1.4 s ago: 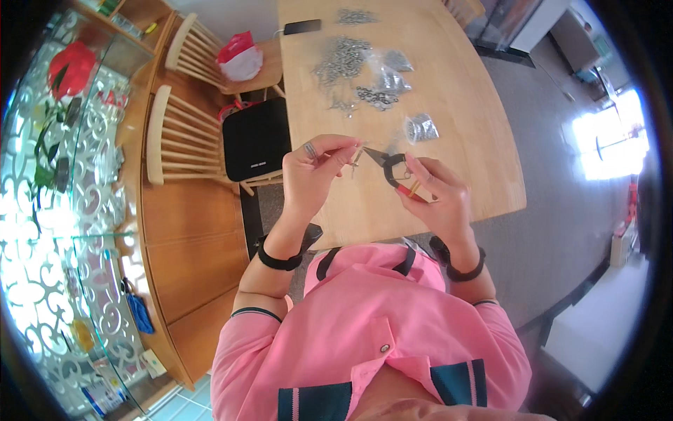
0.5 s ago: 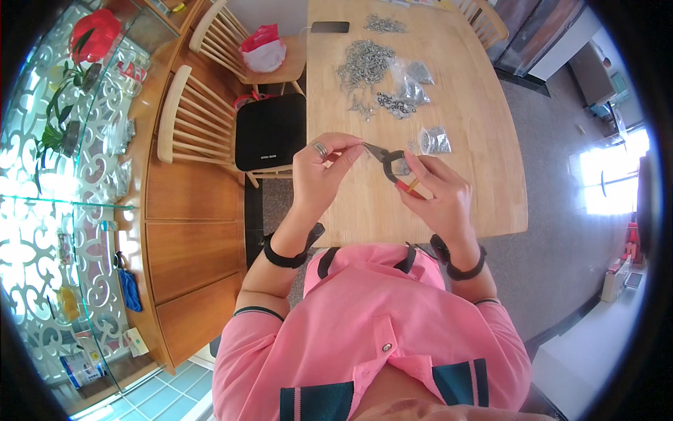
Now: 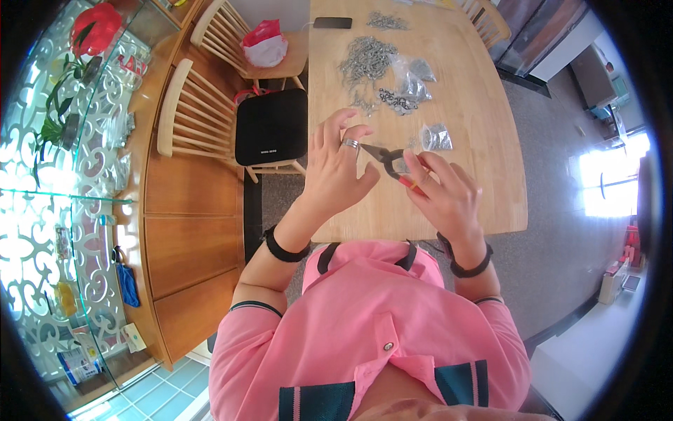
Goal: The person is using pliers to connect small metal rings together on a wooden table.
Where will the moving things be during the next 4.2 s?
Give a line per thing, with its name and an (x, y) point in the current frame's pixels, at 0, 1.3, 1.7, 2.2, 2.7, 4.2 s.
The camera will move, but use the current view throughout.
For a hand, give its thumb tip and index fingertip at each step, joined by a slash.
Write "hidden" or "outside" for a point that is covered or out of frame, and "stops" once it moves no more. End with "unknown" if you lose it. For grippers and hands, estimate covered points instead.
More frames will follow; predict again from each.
red-handled pliers: (391, 161) (391, 167) (394, 163) (405, 161) (426, 189) (430, 206)
short silver chain with clasp: (357, 152) (359, 159) (361, 151) (368, 153) (357, 136) hidden
right hand: (414, 181)/(406, 154) (407, 189)/(404, 155) (408, 186)/(408, 151) (412, 184)/(416, 156) (423, 205)/(432, 189) (424, 221)/(438, 204)

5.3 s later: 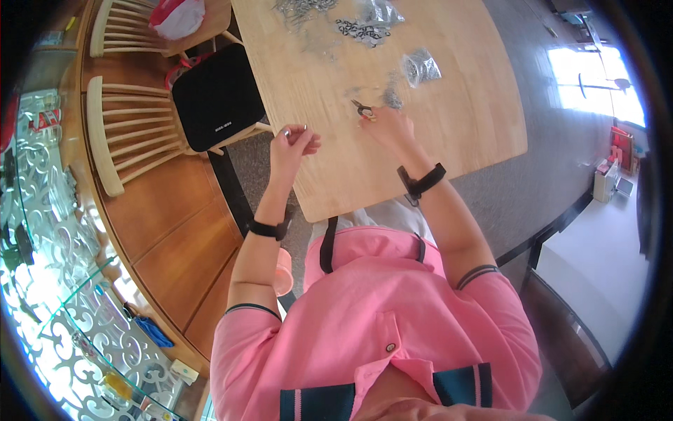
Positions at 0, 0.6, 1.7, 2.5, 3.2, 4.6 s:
red-handled pliers: (365, 112) (369, 105) (371, 99) (371, 113) (371, 106) (399, 162)
short silver chain piece: (307, 129) (309, 148) hidden (323, 146) (322, 147) (351, 149)
left hand: (308, 128)/(308, 128) (308, 147)/(310, 148) unknown
right hand: (365, 121)/(373, 120) (376, 115)/(381, 97) (373, 111)/(383, 109) (383, 127)/(378, 106) (370, 115)/(383, 117) (424, 173)/(419, 156)

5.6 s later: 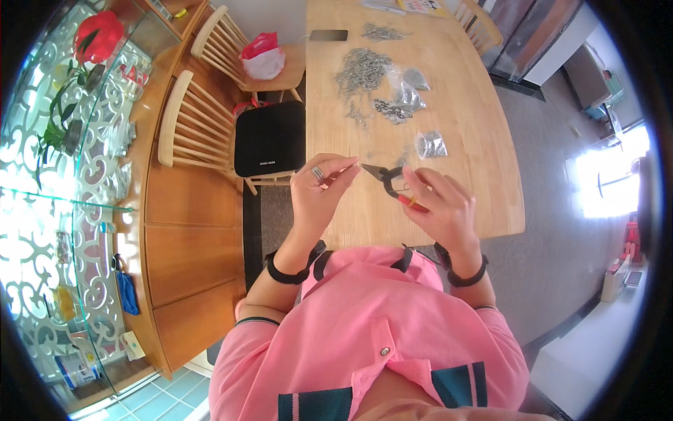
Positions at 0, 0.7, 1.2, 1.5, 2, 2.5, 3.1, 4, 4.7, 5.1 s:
red-handled pliers: (392, 181) (397, 176) (396, 172) (392, 169) (394, 167) (439, 183) (465, 228) (439, 202) (425, 191) (407, 192)
short silver chain piece: (354, 165) (362, 160) (364, 163) (360, 167) (364, 157) (414, 162) (448, 204) (418, 185) (405, 174) (385, 178)
left hand: (353, 170)/(354, 159) (355, 170)/(359, 157) (356, 164)/(360, 160) (357, 159)/(357, 154) (354, 155)/(354, 147) (362, 181)/(359, 180) (395, 182)/(389, 178) (385, 167)/(386, 161) (370, 177)/(373, 174) (374, 155)/(380, 150)
right hand: (410, 197)/(405, 172) (413, 193)/(408, 166) (415, 188)/(408, 163) (412, 185)/(406, 159) (411, 186)/(407, 159) (446, 201)/(449, 177) (467, 247)/(476, 222) (448, 222)/(453, 197) (431, 210)/(434, 186) (415, 210)/(417, 187)

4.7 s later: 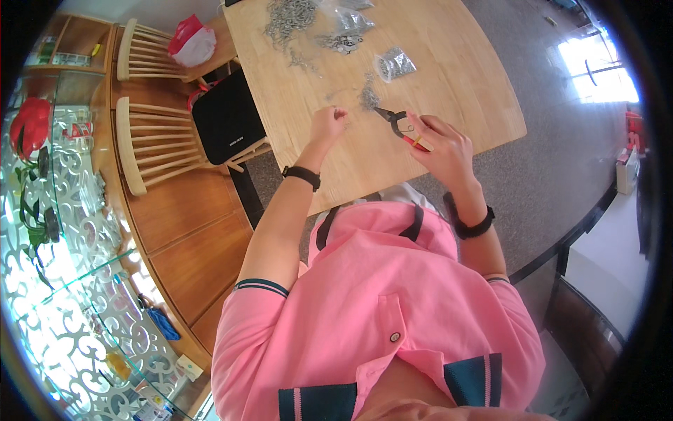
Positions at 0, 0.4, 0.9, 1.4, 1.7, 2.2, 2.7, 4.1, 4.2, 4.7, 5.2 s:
red-handled pliers: (401, 123) (380, 130) (361, 128) (352, 131) (347, 131) (343, 134) (333, 147) (429, 140) (427, 144) (412, 148) (387, 134)
short silver chain piece: (370, 111) (349, 122) (327, 119) (319, 122) (316, 123) (309, 128) (308, 136) (386, 135) (383, 142) (374, 150) (348, 164)
left hand: (340, 119)/(342, 115) (328, 100)/(333, 93) (314, 100)/(315, 96) (302, 102)/(304, 99) (296, 108)/(298, 104) (310, 137)/(304, 105) (318, 139)/(310, 124) (376, 144)/(374, 142) (372, 151)/(370, 149) (359, 155)/(358, 147) (340, 166)/(341, 160)
right hand: (414, 141)/(408, 115) (395, 148)/(389, 121) (376, 149)/(368, 120) (369, 152)/(361, 121) (364, 153)/(357, 123) (367, 151)/(350, 123) (359, 167)/(345, 142) (442, 156)/(436, 131) (440, 158)/(431, 134) (428, 160)/(416, 138) (398, 141)/(390, 123)

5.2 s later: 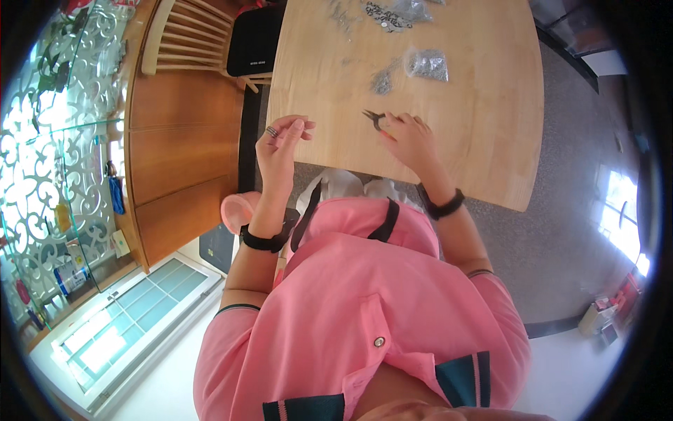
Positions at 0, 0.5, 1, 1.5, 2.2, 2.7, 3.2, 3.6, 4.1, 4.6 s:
red-handled pliers: (380, 122) (363, 99) (365, 98) (326, 92) (311, 109) (309, 117) (337, 118) (381, 156) (400, 201) (390, 190)
short silver chain piece: (310, 125) (287, 129) (267, 113) (276, 105) (278, 97) (273, 112) (300, 105) (366, 127) (396, 169) (381, 151)
left hand: (299, 123)/(306, 119) (277, 130)/(283, 125) (260, 113)/(266, 109) (269, 108)/(276, 103) (270, 100)/(273, 94) (265, 113)/(279, 107) (288, 105)/(304, 101) (350, 51)/(348, 52) (364, 33)/(358, 31) (373, 25)/(365, 23)
right hand: (386, 134)/(390, 114) (362, 110)/(372, 94) (370, 108)/(370, 89) (342, 109)/(332, 83) (347, 126)/(315, 100) (349, 117)/(313, 108) (364, 130)/(345, 113) (385, 170)/(390, 154) (399, 214)/(410, 204) (390, 202)/(403, 192)

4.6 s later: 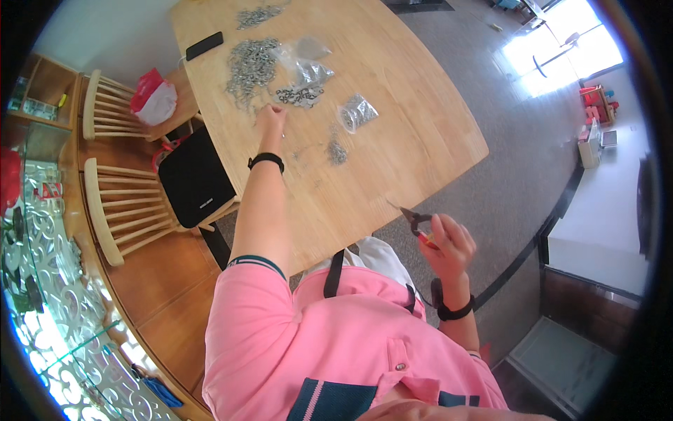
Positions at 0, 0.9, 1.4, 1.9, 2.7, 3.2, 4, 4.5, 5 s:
red-handled pliers: (420, 224) (349, 210) (328, 207) (330, 200) (331, 207) (327, 218) (332, 225) (338, 220) (341, 187)
short silver chain piece: (392, 204) (310, 208) (290, 207) (292, 205) (296, 215) (291, 225) (293, 232) (300, 222) (301, 248)
small metal clasp: hidden (297, 206) (276, 206) (281, 200) hidden hidden hidden hidden hidden
left hand: (286, 109)/(279, 112) (295, 212)/(287, 196) (269, 217)/(267, 200) (272, 207)/(272, 193) (298, 226)/(289, 201) (304, 223)/(287, 214) (307, 229)/(288, 229) (298, 229)/(298, 217) (302, 254)/(296, 254)
right hand: (423, 233)/(432, 218) (368, 218)/(356, 200) (347, 216)/(332, 193) (350, 213)/(335, 186) (360, 211)/(339, 199) (355, 220)/(337, 208) (357, 239)/(340, 213) (360, 237)/(342, 208) (353, 197)/(343, 178)

